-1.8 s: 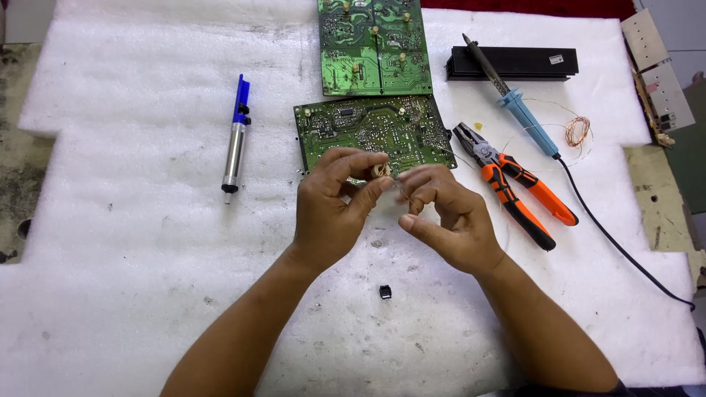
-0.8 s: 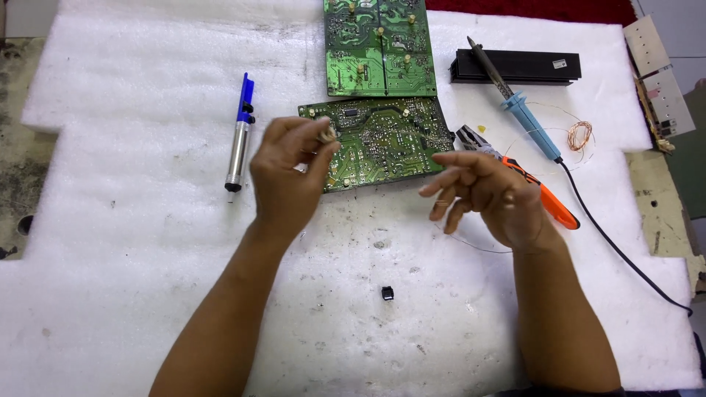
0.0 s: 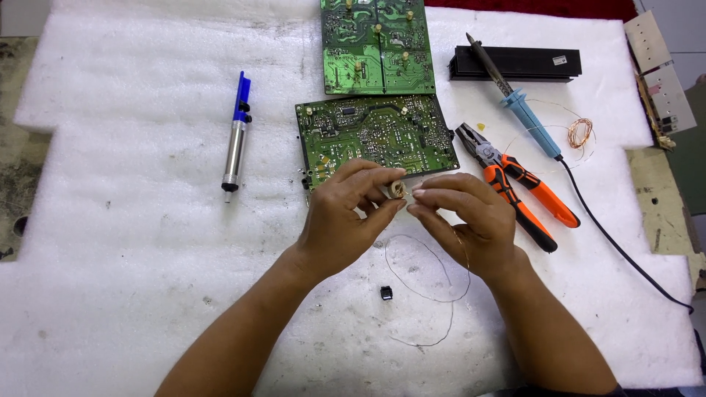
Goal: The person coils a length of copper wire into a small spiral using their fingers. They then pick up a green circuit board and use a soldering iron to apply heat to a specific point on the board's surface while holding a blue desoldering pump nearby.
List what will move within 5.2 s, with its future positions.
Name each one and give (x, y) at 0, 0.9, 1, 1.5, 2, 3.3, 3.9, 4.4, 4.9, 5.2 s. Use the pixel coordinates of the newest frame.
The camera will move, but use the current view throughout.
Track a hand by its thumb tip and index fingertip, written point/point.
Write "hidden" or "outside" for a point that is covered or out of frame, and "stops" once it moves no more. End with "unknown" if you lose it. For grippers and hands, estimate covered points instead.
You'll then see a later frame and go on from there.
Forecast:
small beige bobbin core: (396, 190) (401, 201) (394, 195) (398, 194) (410, 218) (401, 185) (398, 178) (381, 166) (253, 103) (226, 96)
long thin copper wire strand: (447, 259) (448, 266) (450, 264) (467, 265) (429, 194) (416, 198) (419, 185) (403, 204) (402, 228) (350, 105)
left hand: (396, 199)/(401, 171) (397, 206)/(405, 184) (389, 200)/(397, 179) (390, 200)/(399, 182) (407, 217)/(420, 209) (400, 194)/(394, 176) (395, 187)/(384, 174) (376, 174)/(367, 166) (256, 113)/(239, 107) (233, 101)/(212, 93)
right hand: (410, 204)/(415, 192) (425, 195)/(427, 184) (437, 189)/(441, 181) (415, 204)/(422, 187) (435, 184)/(425, 196) (414, 209)/(418, 218) (414, 199)/(426, 199) (418, 233)/(424, 232) (438, 284)/(420, 283) (636, 279)/(435, 247)

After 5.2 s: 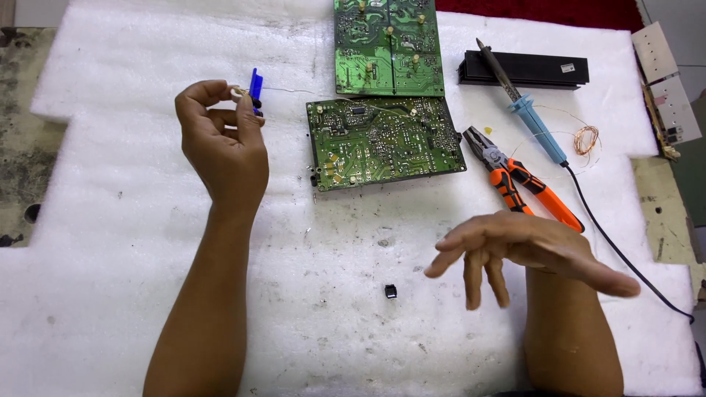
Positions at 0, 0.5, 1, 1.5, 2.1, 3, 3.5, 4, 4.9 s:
small beige bobbin core: (237, 93) (394, 175) (409, 191) (401, 185) (354, 143) (348, 137) (208, 93) (342, 143) (403, 187)
long thin copper wire strand: (359, 104) (519, 197) (499, 225) (495, 242) (373, 208) (397, 193) (345, 157) (412, 73) (433, 173)
left hand: (243, 97)/(224, 89) (391, 187)/(391, 160) (406, 201)/(410, 171) (397, 192)/(402, 167) (352, 150)/(357, 131) (346, 143)/(348, 128) (209, 95)/(205, 79) (346, 152)/(343, 134) (407, 194)/(407, 171)
right hand: (641, 277)/(441, 244) (433, 191)/(442, 157) (432, 187)/(447, 188) (430, 188)/(433, 191) (435, 186)/(414, 181) (508, 197)/(420, 236) (471, 212)/(462, 228) (471, 150)/(516, 102) (424, 187)/(419, 180)

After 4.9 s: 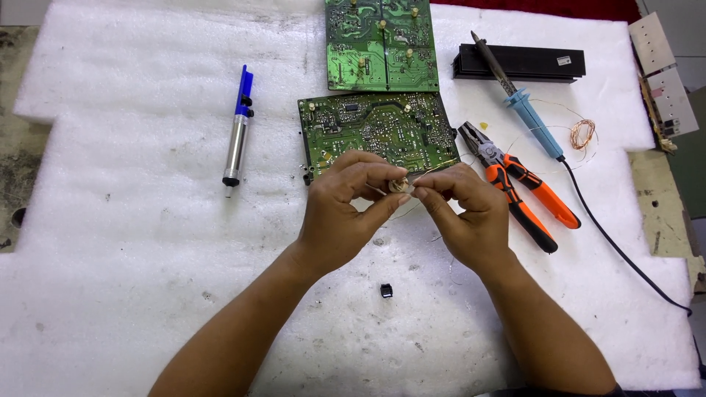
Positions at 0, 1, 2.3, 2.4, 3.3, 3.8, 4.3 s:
long thin copper wire strand: (430, 172) (424, 176) (423, 186) (407, 201) (405, 213) (406, 211) (418, 177)
right hand: (421, 185)/(416, 179) (414, 194)/(412, 188) (401, 219)/(416, 226) (404, 208)/(413, 223) (410, 200)/(406, 193) (409, 203)/(404, 201) (416, 196)/(420, 182)

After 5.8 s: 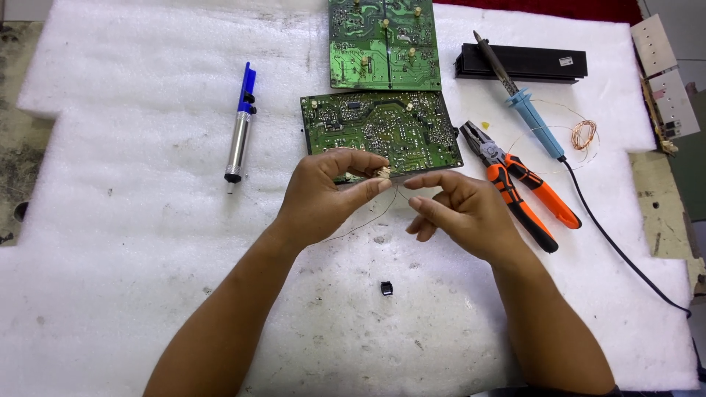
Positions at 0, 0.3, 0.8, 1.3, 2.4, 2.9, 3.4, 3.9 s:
small beige bobbin core: (383, 173) (396, 186) (394, 181) (401, 187) hidden (397, 197) (392, 192) (367, 171)
long thin copper wire strand: (388, 204) (395, 216) (400, 207) (400, 210) (414, 189) (408, 200) (407, 210) (353, 166)
left hand: (385, 183)/(386, 165) (397, 196)/(398, 176) (398, 192)/(395, 173) (401, 199)/(399, 177) (411, 200)/(412, 194) (400, 198)/(403, 187) (397, 197)/(394, 182) (375, 178)/(373, 162)
right hand: (414, 205)/(405, 186) (404, 213)/(404, 209) (406, 214)/(407, 211) (407, 205)/(406, 201) (408, 207)/(422, 219) (409, 215)/(414, 218) (424, 214)/(418, 238) (407, 232)/(427, 257)

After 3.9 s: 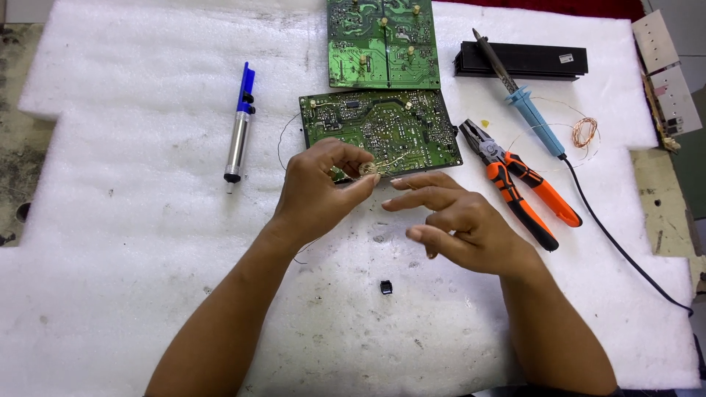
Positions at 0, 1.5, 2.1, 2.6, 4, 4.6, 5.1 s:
small beige bobbin core: (367, 170) (398, 187) (326, 165) (230, 137) (230, 117) stops
long thin copper wire strand: (353, 165) (400, 229) (445, 176) (425, 214) (368, 163) (453, 149) (497, 168)
left hand: (375, 177)/(372, 161) (407, 202)/(409, 177) (324, 179)/(331, 161) (254, 118)/(248, 116) (85, 112)/(88, 93) (268, 100)/(285, 81) (353, 155)/(363, 173)
right hand: (406, 231)/(427, 256) (406, 203)/(416, 167) (479, 162)/(473, 156) (454, 163)/(451, 157) (643, 204)/(636, 206) (634, 125)/(623, 147) (603, 130)/(606, 125)

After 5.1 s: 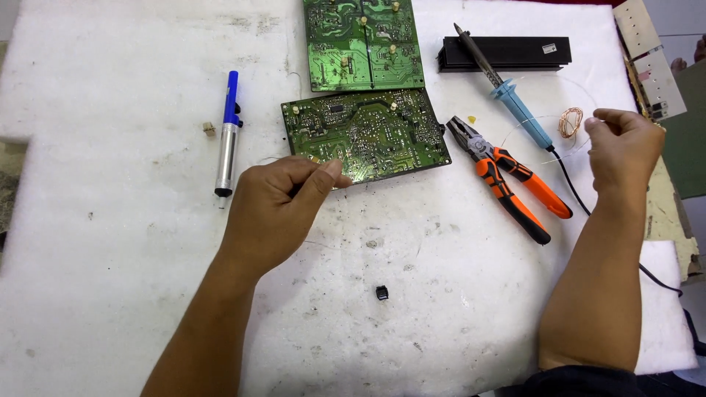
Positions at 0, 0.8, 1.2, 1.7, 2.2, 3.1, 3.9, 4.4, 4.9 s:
long thin copper wire strand: (485, 165) (361, 225) (361, 214) (367, 229) (403, 239) (492, 241) (456, 289) (453, 293) (448, 275)
left hand: (338, 165)/(350, 181) (378, 180)/(392, 171) (353, 167)/(377, 156) (385, 182)/(400, 175) (413, 212)/(426, 214) (190, 212)/(197, 202) (423, 227)/(423, 221) (409, 242)/(414, 238) (388, 164)/(400, 139)
right hand: (588, 119)/(591, 113) (433, 209)/(434, 202) (410, 206)/(404, 202) (434, 192)/(414, 180) (418, 204)/(412, 190) (487, 168)/(478, 164) (438, 232)/(429, 214) (425, 225)/(421, 219) (408, 215)/(396, 199)

